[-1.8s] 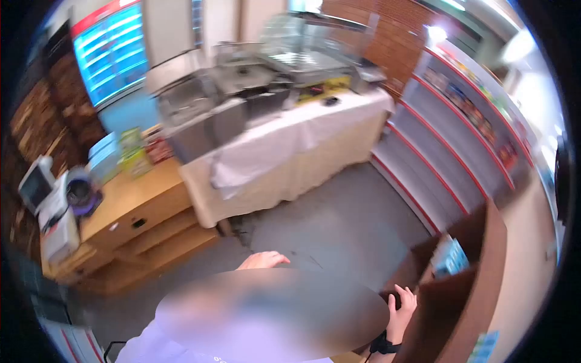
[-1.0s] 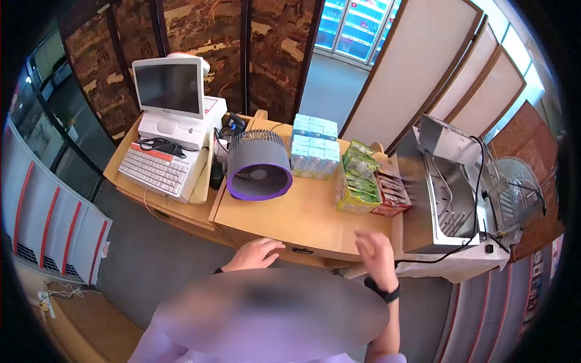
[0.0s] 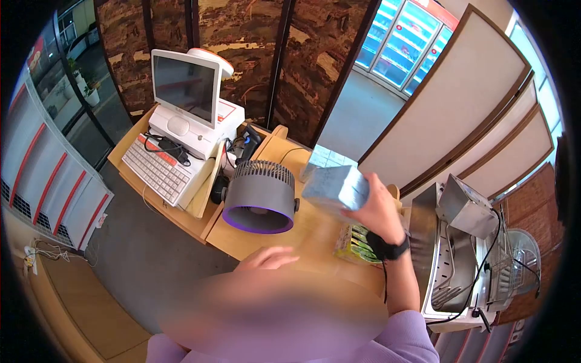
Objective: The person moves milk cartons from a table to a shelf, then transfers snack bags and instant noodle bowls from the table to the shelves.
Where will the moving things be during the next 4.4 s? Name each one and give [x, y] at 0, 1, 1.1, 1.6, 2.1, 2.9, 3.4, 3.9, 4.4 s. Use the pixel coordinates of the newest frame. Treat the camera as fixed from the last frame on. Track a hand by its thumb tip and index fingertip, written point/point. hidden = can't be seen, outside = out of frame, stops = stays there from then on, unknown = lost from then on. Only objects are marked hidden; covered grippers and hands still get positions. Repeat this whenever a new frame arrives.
shrink-wrapped six-pack of blue milk cartons: [336, 191] hidden hidden [210, 283] [232, 332] hidden hidden hidden hidden
shrink-wrapped six-pack of blue milk cartons: [329, 161] [323, 171] [324, 171] [366, 220] outside hidden hidden hidden hidden
left hand: [288, 278]/[294, 257] [217, 319]/[196, 295] [207, 326]/[186, 302] [177, 314]/[169, 283] [179, 337]/[211, 304] unknown
right hand: [346, 212]/[364, 178] [323, 180]/[326, 147] [324, 180]/[326, 148] [369, 250]/[404, 209] outside unknown

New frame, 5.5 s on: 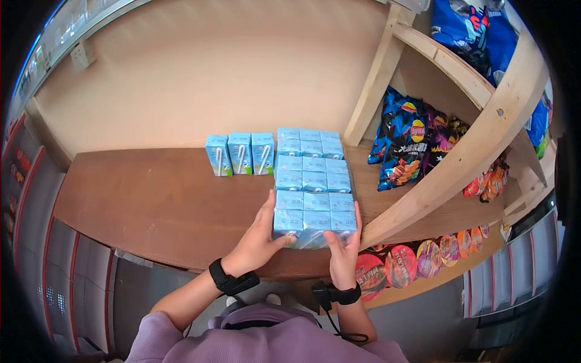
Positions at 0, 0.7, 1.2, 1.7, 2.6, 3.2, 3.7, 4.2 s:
single blue milk carton with straw: [219, 155] [219, 155] [219, 155] [219, 155] [219, 155] [195, 168] [240, 198] [222, 211]
single blue milk carton with straw: [241, 153] [241, 153] [241, 153] [241, 153] [249, 172] [243, 177] stops
left hand: [292, 238]/[273, 189] outside outside unknown
right hand: [323, 232]/[353, 204] [328, 240]/[348, 218] [303, 234]/[327, 197] [220, 157]/[202, 124] [242, 169]/[235, 141] [208, 167]/[198, 149] [256, 194]/[245, 180] [243, 210]/[234, 169]

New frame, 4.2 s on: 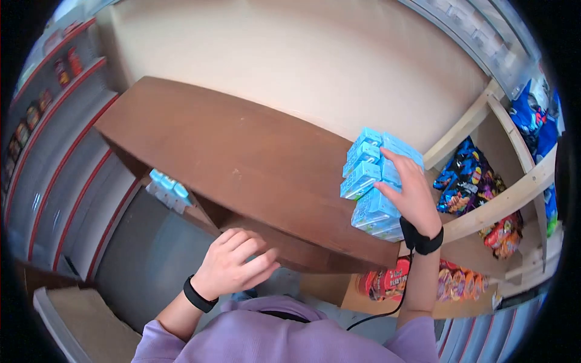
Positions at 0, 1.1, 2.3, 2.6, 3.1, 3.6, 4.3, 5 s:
left hand: [269, 260]/[273, 257] outside outside outside unknown
right hand: [379, 185]/[386, 152] outside unknown

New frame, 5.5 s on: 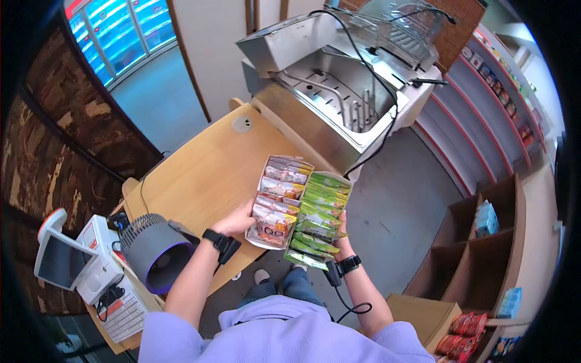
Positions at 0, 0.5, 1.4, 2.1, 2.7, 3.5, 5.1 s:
display box of green snack bags: [320, 219] [323, 246] [467, 254] [512, 242] [524, 247] [522, 244] [502, 245]
display box of red and white snack bags: [279, 202] [275, 227] [479, 218] [522, 213] [534, 223] [534, 219] [519, 220]
left hand: [257, 220]/[264, 198] [226, 252]/[235, 226] [442, 219]/[452, 213] [502, 205]/[506, 209] [518, 216]/[520, 222] [518, 210]/[521, 217] [503, 214]/[502, 224]
right hand: [345, 211]/[323, 210] [353, 240]/[339, 230] [476, 262]/[467, 259] [515, 252]/[510, 252] [527, 259]/[523, 258] [526, 255]/[521, 253] [507, 256]/[499, 251]

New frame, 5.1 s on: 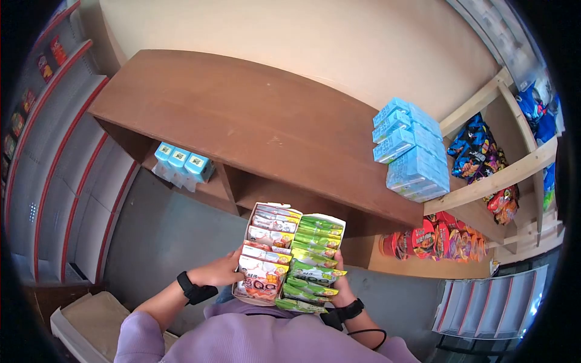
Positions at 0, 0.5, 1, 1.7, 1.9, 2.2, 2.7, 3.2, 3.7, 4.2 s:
display box of green snack bags: [312, 261] [313, 260] [314, 258] [301, 240] [307, 224] [301, 215] [300, 213] [298, 217] [299, 203] [294, 195]
display box of red and white snack bags: [268, 253] [268, 253] [268, 250] [271, 232] [280, 216] [280, 206] [273, 203] [269, 209] [266, 197] [263, 188]
left hand: [245, 277]/[249, 241] [237, 281]/[246, 245] [242, 272]/[248, 238] [259, 248]/[261, 225] [269, 224]/[271, 206] [268, 200]/[269, 193] [265, 209]/[262, 196] [254, 211]/[254, 200] [257, 209]/[252, 197] [261, 197]/[254, 189]

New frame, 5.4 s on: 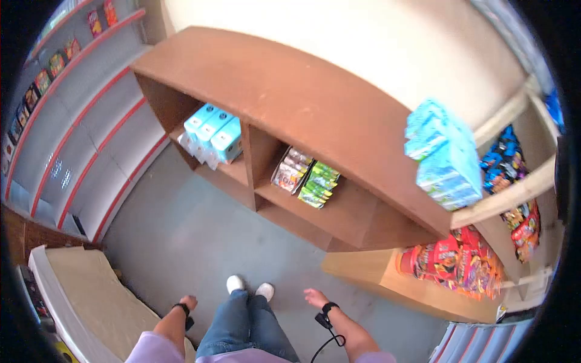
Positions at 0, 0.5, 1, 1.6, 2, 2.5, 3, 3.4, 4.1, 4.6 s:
shrink-wrapped six-pack of blue milk cartons: [450, 180] [450, 180] [450, 180] [450, 180] [449, 179] [445, 178] [401, 284] [351, 226] [348, 184] hidden
left hand: [193, 306]/[195, 302] [206, 298]/[209, 291] [188, 334]/[188, 331] [298, 318]/[301, 309] [292, 319]/[291, 306] [275, 285]/[273, 267] [269, 288]/[267, 273] [274, 308]/[269, 298] [263, 315]/[259, 307] [263, 268]/[263, 254]
right hand: [306, 297]/[304, 291] [370, 328]/[369, 324] outside [375, 353]/[372, 349] [463, 201]/[482, 171] [451, 195]/[470, 162] [412, 306]/[435, 273] [349, 230]/[363, 214] [348, 197]/[350, 191] [459, 156]/[474, 134]

